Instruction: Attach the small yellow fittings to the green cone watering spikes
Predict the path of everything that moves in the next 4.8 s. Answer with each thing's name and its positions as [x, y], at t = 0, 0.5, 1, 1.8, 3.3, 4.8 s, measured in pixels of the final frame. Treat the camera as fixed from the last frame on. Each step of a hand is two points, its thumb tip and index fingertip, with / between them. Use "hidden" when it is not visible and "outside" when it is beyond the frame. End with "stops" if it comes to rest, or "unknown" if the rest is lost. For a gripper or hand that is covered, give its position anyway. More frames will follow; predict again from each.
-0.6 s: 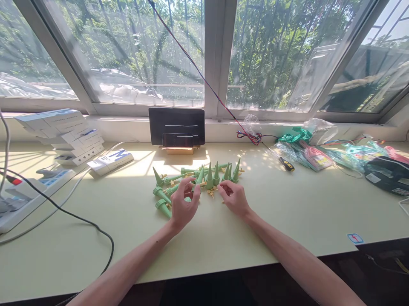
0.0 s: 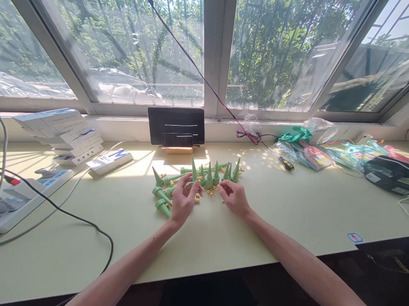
green cone watering spike: [194, 173] [200, 178] [204, 182] [206, 184] stops
left hand: [199, 181]/[196, 175] [208, 189]/[204, 187] [210, 191]/[208, 190] [210, 194]/[209, 190] stops

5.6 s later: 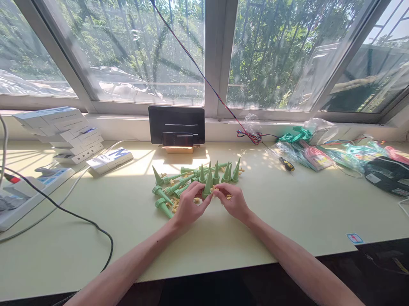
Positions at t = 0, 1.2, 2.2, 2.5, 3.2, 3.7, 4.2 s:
right hand: [215, 191]/[214, 192] [215, 190]/[215, 193] [215, 189]/[217, 196] [217, 187]/[219, 200] [215, 191]/[215, 192] [216, 189]/[217, 198] [219, 187]/[221, 203]

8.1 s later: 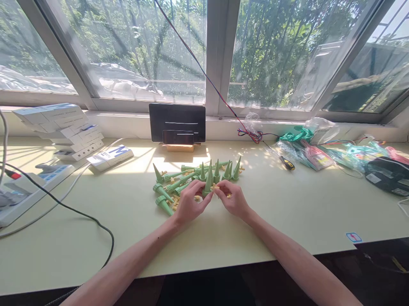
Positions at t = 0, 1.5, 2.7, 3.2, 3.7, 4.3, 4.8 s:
green cone watering spike: [208, 184] [210, 184] [209, 184] [209, 192] [210, 186] [211, 187] [215, 198]
left hand: [212, 194]/[210, 190] [212, 195]/[211, 191] [214, 193]/[216, 188] [212, 195]/[217, 191] [216, 198]/[218, 189] [217, 200]/[220, 192] [211, 199]/[220, 193]
right hand: [216, 190]/[217, 192] [217, 187]/[220, 197] [218, 187]/[219, 199] [218, 184]/[225, 199] stops

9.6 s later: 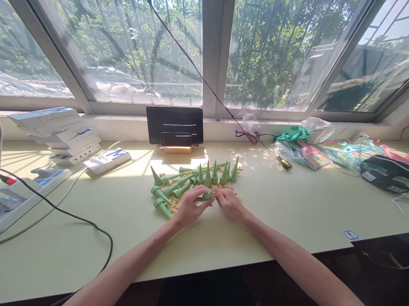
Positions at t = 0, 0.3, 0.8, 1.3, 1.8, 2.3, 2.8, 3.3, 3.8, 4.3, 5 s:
green cone watering spike: [208, 196] [207, 190] [205, 190] [205, 190] [208, 197] [215, 204] [218, 209] [208, 195] [201, 190] [200, 193] [205, 189]
small yellow fitting: [212, 192] [212, 191] [211, 192] [211, 192] [213, 195] [214, 197] [216, 200] [214, 194] [212, 191] stops
left hand: [213, 200]/[215, 196] [215, 197]/[216, 193] [212, 197]/[214, 194] [213, 197]/[214, 195] [213, 198]/[216, 197] [211, 202]/[220, 199] [210, 204]/[220, 204] [212, 197]/[216, 193] [212, 195]/[214, 188] stops
right hand: [214, 188]/[221, 204] [214, 187]/[223, 203] [214, 191]/[219, 206] [215, 190]/[221, 203] [214, 189]/[222, 203] [210, 189]/[225, 200] [210, 191]/[225, 201] [212, 185]/[225, 201] [216, 188]/[222, 207] [218, 188]/[222, 205] [218, 184]/[218, 192]

